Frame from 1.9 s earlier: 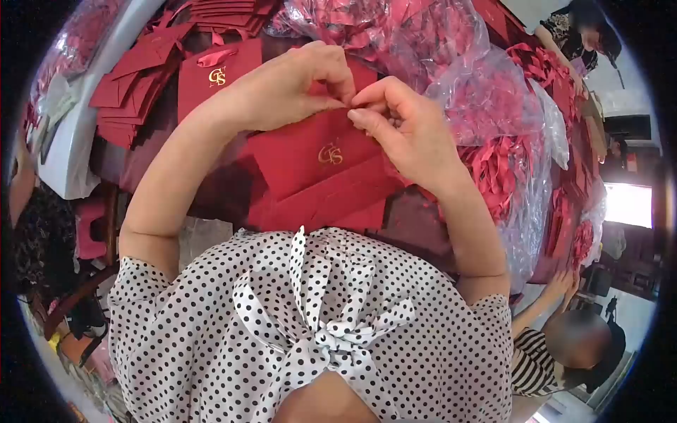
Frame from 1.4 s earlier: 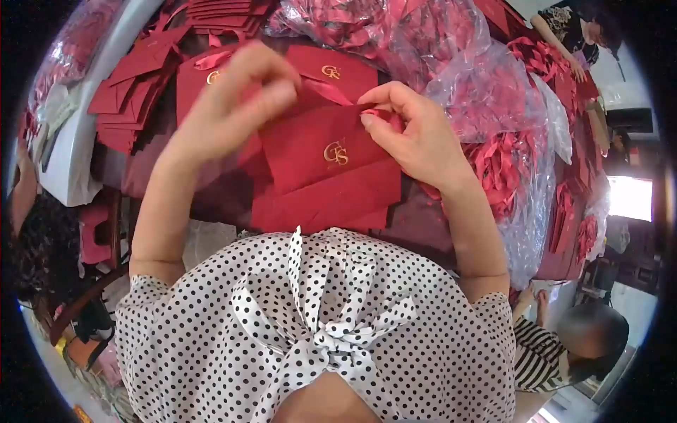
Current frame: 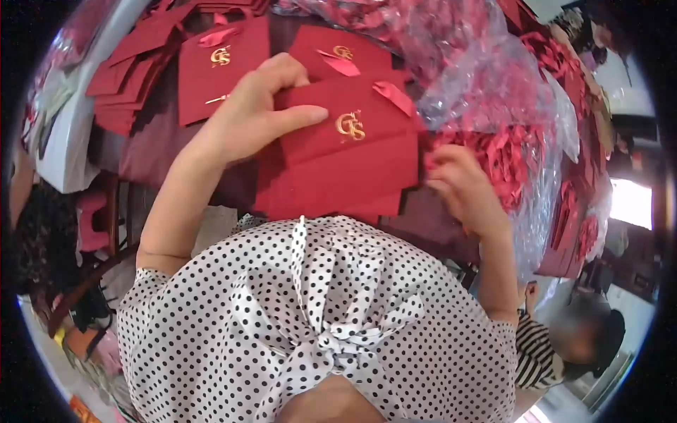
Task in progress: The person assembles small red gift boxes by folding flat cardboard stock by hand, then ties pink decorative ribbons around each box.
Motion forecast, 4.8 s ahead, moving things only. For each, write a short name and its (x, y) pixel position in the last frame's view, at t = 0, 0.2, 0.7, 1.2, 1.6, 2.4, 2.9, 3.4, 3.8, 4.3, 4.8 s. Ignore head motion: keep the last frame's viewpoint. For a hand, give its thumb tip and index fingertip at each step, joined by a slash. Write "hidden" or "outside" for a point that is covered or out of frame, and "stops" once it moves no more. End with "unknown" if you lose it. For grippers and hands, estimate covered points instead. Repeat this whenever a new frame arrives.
red paper gift bag with gold logo: (347, 137) (343, 146) (332, 166) (320, 167) (315, 168) (313, 175) (317, 169) (313, 174) (306, 183) (315, 182) (328, 182)
pink satin ribbon: (407, 111) (410, 108) (329, 86) (332, 79) (328, 82) (333, 76) (375, 90) (370, 84) (351, 98) (339, 86) (279, 80)
left hand: (303, 111)/(284, 90) (305, 108)/(291, 97) (301, 110)/(300, 122) (295, 108)/(285, 123) (299, 112)/(288, 117) (295, 116)/(286, 117) (294, 98)/(290, 112) (302, 122)/(287, 121) (294, 137)/(286, 135) (294, 136)/(289, 127) (294, 86)/(288, 89)
right hand: (414, 181)/(415, 175) (481, 161)/(486, 147) (334, 114)/(339, 108) (323, 132)/(328, 120) (316, 126)/(326, 122) (307, 126)/(322, 118) (327, 129)/(326, 121) (310, 132)/(318, 120) (318, 139)/(310, 119) (330, 149)/(332, 139) (337, 193)/(334, 177)

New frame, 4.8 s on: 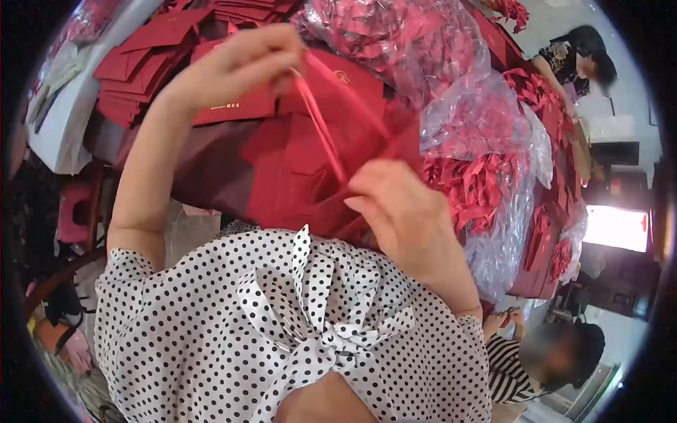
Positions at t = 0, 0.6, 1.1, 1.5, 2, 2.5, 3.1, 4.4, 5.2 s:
red paper gift bag with gold logo: (344, 196) (424, 179) (353, 170) (378, 187) (359, 178) (355, 177) (346, 178) (356, 182) (376, 174)
pink satin ribbon: (315, 100) (456, 102) (413, 105) (391, 107) (380, 103) (367, 98) (355, 90) (313, 119) (362, 95)
pink satin ribbon: hidden hidden (478, 200) (446, 230) (391, 124) (380, 125) (364, 125) (352, 111) (465, 166)
left hand: (328, 109)/(320, 110) (368, 72)/(379, 77) (332, 113)/(333, 103) (357, 121)/(359, 105) (361, 129)/(365, 115) (363, 127)/(369, 126) (354, 134)/(350, 125) (319, 61)/(337, 35) (342, 149)/(322, 126)
right hand: (349, 206)/(350, 192) (495, 114)/(474, 101) (473, 183)/(466, 183) (437, 217)/(440, 210) (400, 136)/(399, 125) (387, 133)/(392, 132) (374, 134)/(383, 134) (380, 144)/(393, 128) (463, 277)/(470, 252)

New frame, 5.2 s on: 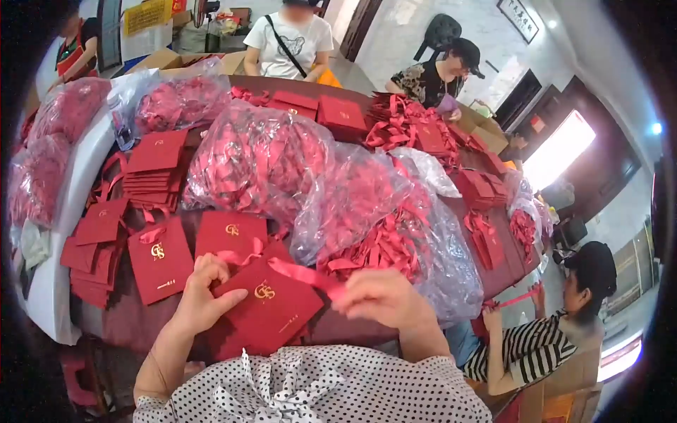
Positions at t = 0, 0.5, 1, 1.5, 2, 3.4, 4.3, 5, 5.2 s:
red paper gift bag with gold logo: (270, 305) (255, 324) (255, 324) (248, 326) (250, 326) (246, 336) (252, 336) (147, 266) (157, 266)
pink satin ribbon: (233, 257) (222, 274) (218, 274) (217, 279) (218, 274) (236, 284) (230, 311) hidden hidden
pink satin ribbon: (307, 276) (249, 263) (246, 267) (246, 268) (246, 265) (266, 279) (244, 267) (129, 234) (134, 239)
left hand: (240, 299)/(219, 291) (218, 293)/(225, 300) (226, 294)/(227, 298) (224, 304)/(234, 307) (224, 288)/(222, 296) (227, 319)/(227, 314) (193, 266)/(197, 269) (139, 252)/(115, 230) (174, 293)/(164, 253)
right hand: (354, 346)/(345, 329) (249, 293)/(243, 286) (244, 303)/(247, 292) (245, 309)/(248, 300) (245, 303)/(244, 297) (240, 326)/(237, 309) (262, 334)/(259, 321) (251, 291)/(250, 273) (260, 326)/(252, 301)

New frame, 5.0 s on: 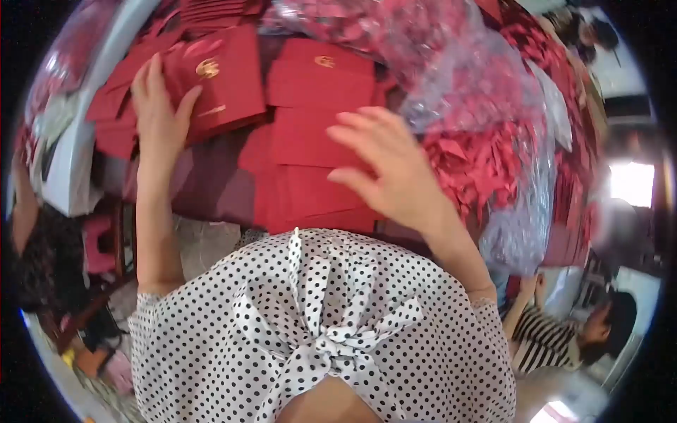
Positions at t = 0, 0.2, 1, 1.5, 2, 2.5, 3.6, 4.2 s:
red paper gift bag with gold logo: (215, 82) (230, 77) (243, 57) stops
red paper gift bag with gold logo: (323, 90) (323, 90) (364, 130) (348, 134) (327, 150) (330, 155) (348, 186) (309, 172)
pink satin ribbon: (201, 49) (199, 48) (240, 29) stops
pink satin ribbon: hidden hidden (474, 226) (467, 175) (372, 97) (367, 106) hidden (342, 109)
left hand: (208, 63)/(181, 37) (242, 118)/(248, 59) (357, 69)/(354, 52) (356, 76)/(344, 72) (349, 94)/(345, 93) (357, 109)/(347, 105) (341, 100)/(343, 91) (354, 119)/(368, 100)
right hand: (370, 135)/(380, 110) (350, 188)/(355, 152) (476, 216)/(481, 209) (493, 200)/(503, 173) (387, 107)/(381, 94) (376, 113)/(383, 108) (371, 122)/(369, 113) (364, 130)/(373, 119)

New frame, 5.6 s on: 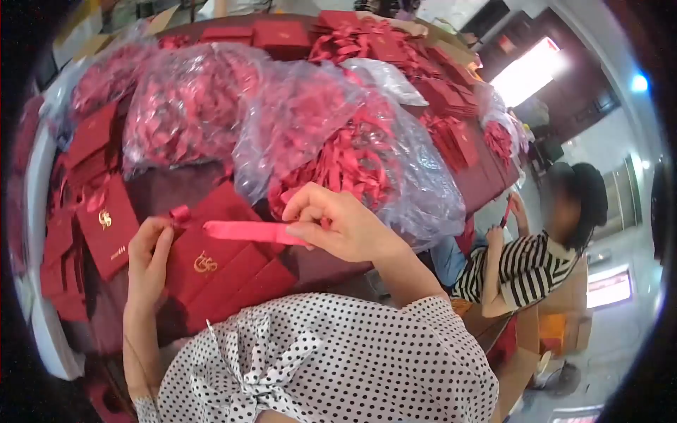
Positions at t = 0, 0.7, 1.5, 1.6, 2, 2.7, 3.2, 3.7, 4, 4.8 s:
red paper gift bag with gold logo: (217, 270) (224, 250) (208, 259) (206, 260) (199, 270) (203, 274) (212, 299) (204, 289) (220, 260) (195, 246)
pink satin ribbon: (254, 232) (244, 227) (186, 207) (186, 207) (182, 207) (180, 205) (188, 231) (158, 216) (193, 190) (183, 179)
left hand: (177, 212)/(178, 213) (188, 237)/(179, 234) (182, 227)/(191, 232) (184, 226)/(189, 234) (175, 235)/(176, 240) (175, 235)/(177, 239) (166, 243)/(169, 242) (171, 236)/(166, 232) (146, 193)/(146, 183) (202, 193)/(188, 198)
right hand: (289, 223)/(294, 211) (343, 227)/(319, 210) (199, 242)/(194, 235) (197, 243)/(195, 235) (197, 246)/(196, 242) (185, 247)/(184, 242) (184, 257)/(184, 239) (191, 276)/(191, 251) (197, 228)/(208, 211) (249, 170)/(225, 174)

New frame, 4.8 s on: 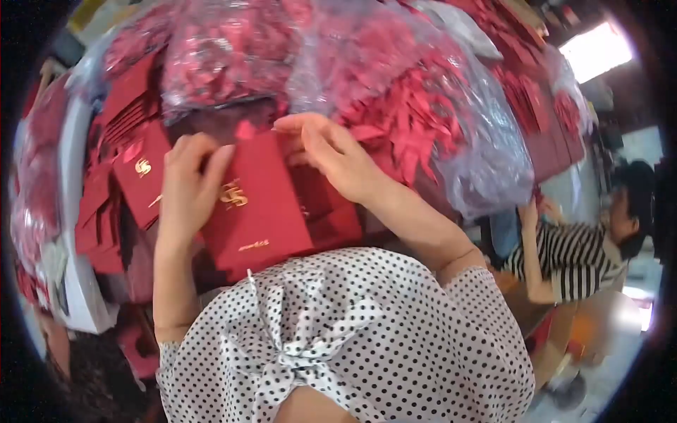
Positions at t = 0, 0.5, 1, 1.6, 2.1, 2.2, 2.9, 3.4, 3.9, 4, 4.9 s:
red paper gift bag with gold logo: (254, 201) (293, 195) (284, 197) (273, 199) (274, 206) (274, 206) (274, 236) (283, 213) (291, 209) (291, 206) (298, 194)
pink satin ribbon: (245, 130) (290, 127) (264, 129) (257, 134) (255, 139) (255, 140) (245, 176) (226, 176) (260, 139) (261, 137) (285, 125)
pink satin ribbon: hidden (429, 191) (411, 181) (394, 144) (270, 154) (270, 155) (256, 146) (245, 139) (294, 130) (295, 133) (340, 132)
left hand: (266, 144)/(250, 149) (257, 140)/(252, 141) (259, 143)/(257, 145) (265, 159)/(254, 156) (266, 161)/(256, 154) (268, 163)/(260, 155) (254, 160)/(249, 161) (252, 153)/(249, 147) (259, 190)/(247, 183) (257, 186)/(244, 181) (256, 183)/(236, 180)
right hand: (320, 124)/(293, 127) (426, 178)/(422, 170) (419, 175)/(415, 166) (429, 133)/(427, 127) (280, 155)/(284, 151) (282, 156)/(285, 153) (273, 159)/(275, 150) (275, 166)/(277, 148) (299, 160)/(295, 136) (308, 166)/(297, 139) (371, 176)/(372, 152)

